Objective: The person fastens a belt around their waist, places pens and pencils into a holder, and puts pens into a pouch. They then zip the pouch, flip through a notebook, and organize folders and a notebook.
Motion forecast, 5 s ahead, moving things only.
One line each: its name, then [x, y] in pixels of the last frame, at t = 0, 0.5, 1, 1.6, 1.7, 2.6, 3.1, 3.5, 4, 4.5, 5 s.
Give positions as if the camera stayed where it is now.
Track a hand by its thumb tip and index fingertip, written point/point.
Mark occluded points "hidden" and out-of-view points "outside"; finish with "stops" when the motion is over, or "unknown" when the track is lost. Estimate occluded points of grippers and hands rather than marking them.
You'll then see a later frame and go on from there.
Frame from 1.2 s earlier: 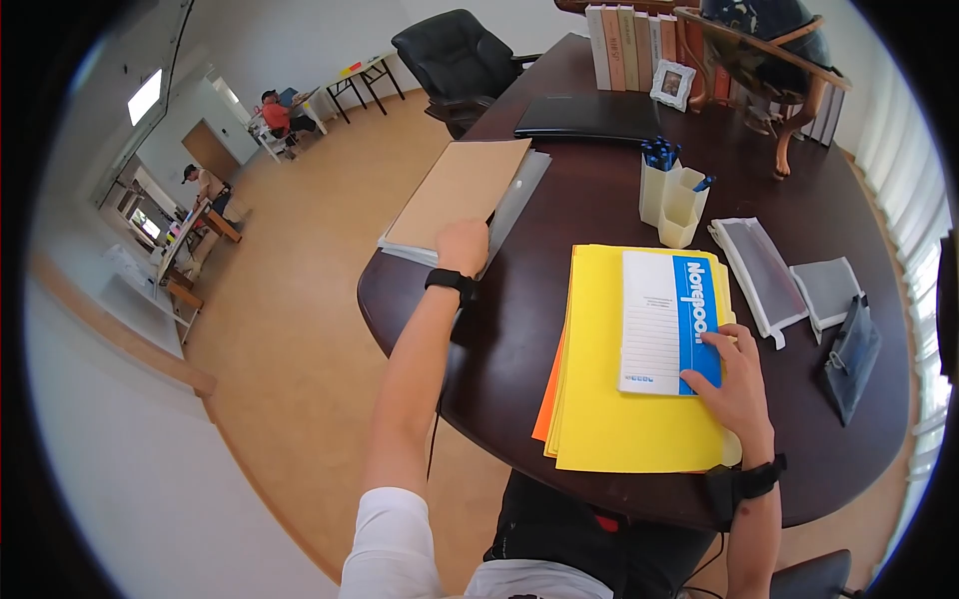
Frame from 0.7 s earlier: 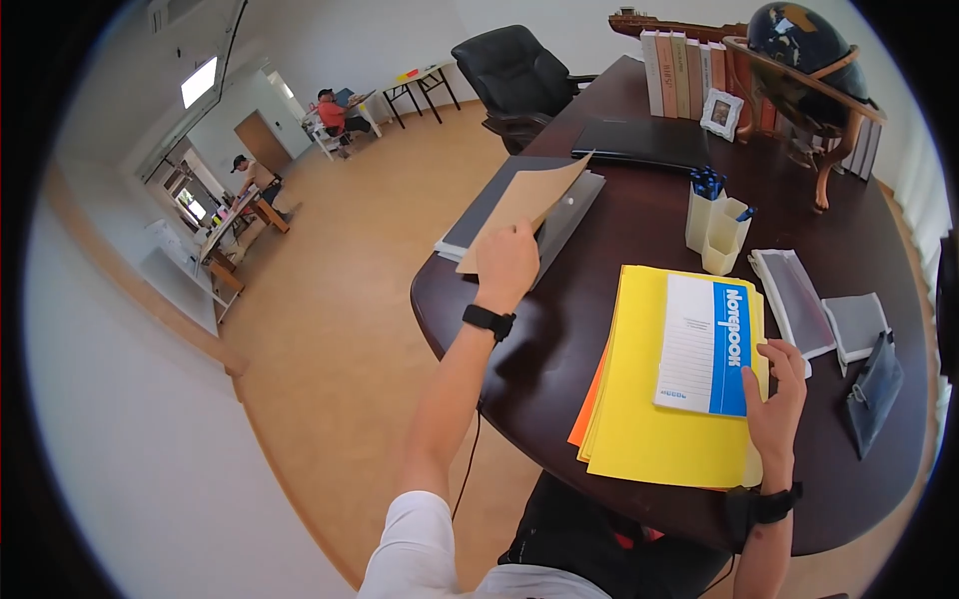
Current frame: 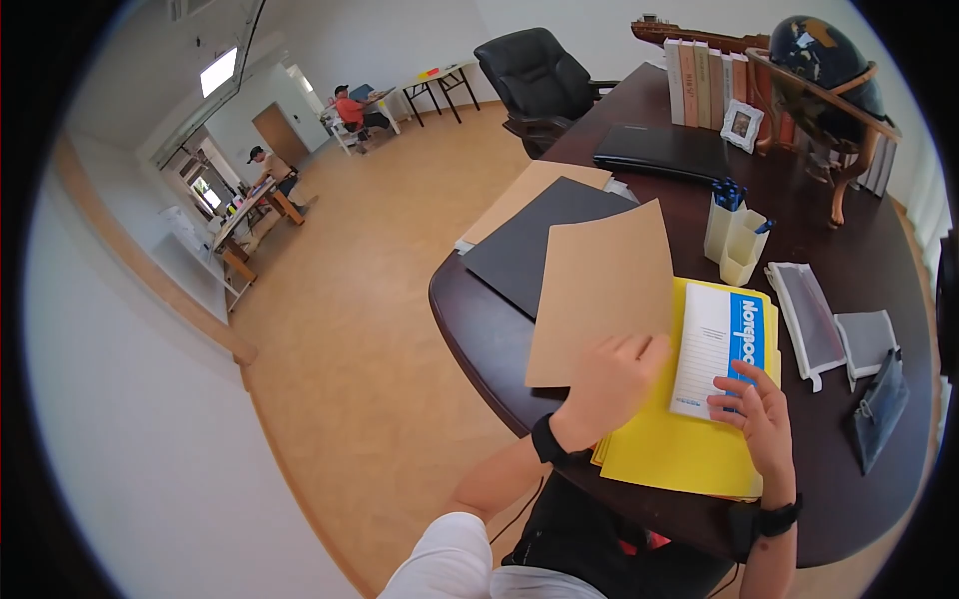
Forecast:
brown kraft paper folder: [602, 297] [613, 307] [609, 308] [611, 278] [610, 273] [708, 285] [760, 268] [755, 267] [745, 282] [719, 332] [705, 343]
left hand: [663, 353]/[654, 348] [601, 326]/[567, 317] [570, 319]/[533, 321] [563, 272]/[554, 274] [562, 262]/[553, 264] [630, 294]/[623, 296] [656, 284]/[670, 296] [657, 296]/[665, 306] [657, 306]/[658, 319] [657, 304]/[668, 302] [651, 306]/[658, 304]
right hand: [744, 384]/[733, 365] [742, 387]/[734, 365] [735, 392]/[730, 368] [727, 401]/[725, 375] [726, 403]/[725, 375] [806, 389]/[787, 347] [791, 385]/[791, 369] [789, 381]/[787, 378] [794, 371]/[795, 352] [793, 373]/[785, 356] [791, 351]/[775, 362]

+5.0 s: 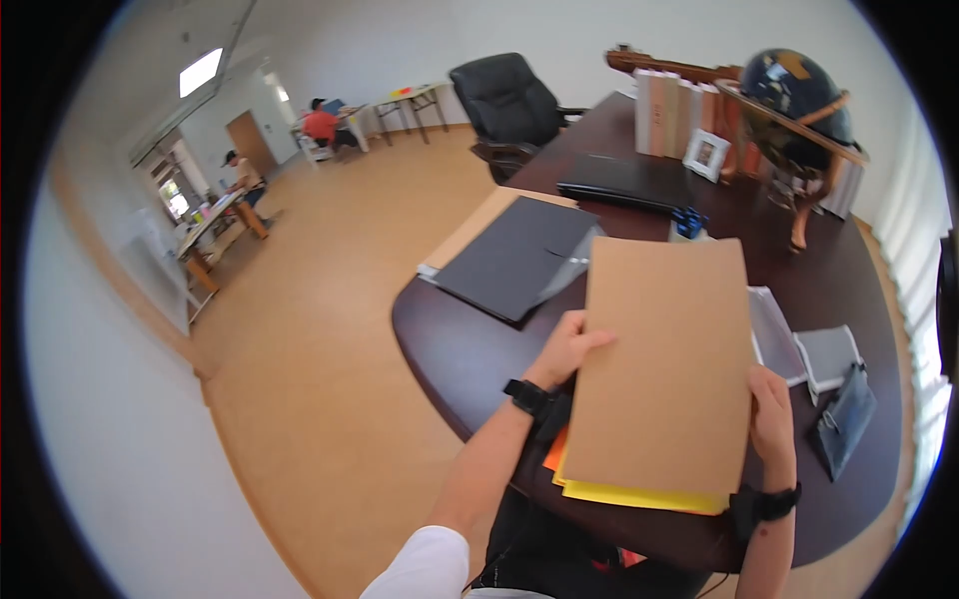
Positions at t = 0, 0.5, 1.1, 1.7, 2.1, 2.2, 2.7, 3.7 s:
brown kraft paper folder: [664, 367] [669, 363] [752, 354] [687, 415] [675, 408] [673, 406] [691, 372] [675, 374]
left hand: [610, 332]/[618, 330] [608, 316]/[621, 319] [602, 317]/[601, 327] [603, 334]/[597, 340] [605, 330]/[600, 335] [607, 330]/[602, 336] [611, 339]/[615, 342] [622, 345]/[627, 303]
right hand: [750, 371]/[734, 382] [742, 389]/[728, 398] [833, 374]/[820, 363] [759, 407]/[756, 417] [744, 416]/[742, 423] [742, 417]/[740, 424] [766, 396]/[760, 384] [754, 397]/[768, 358]

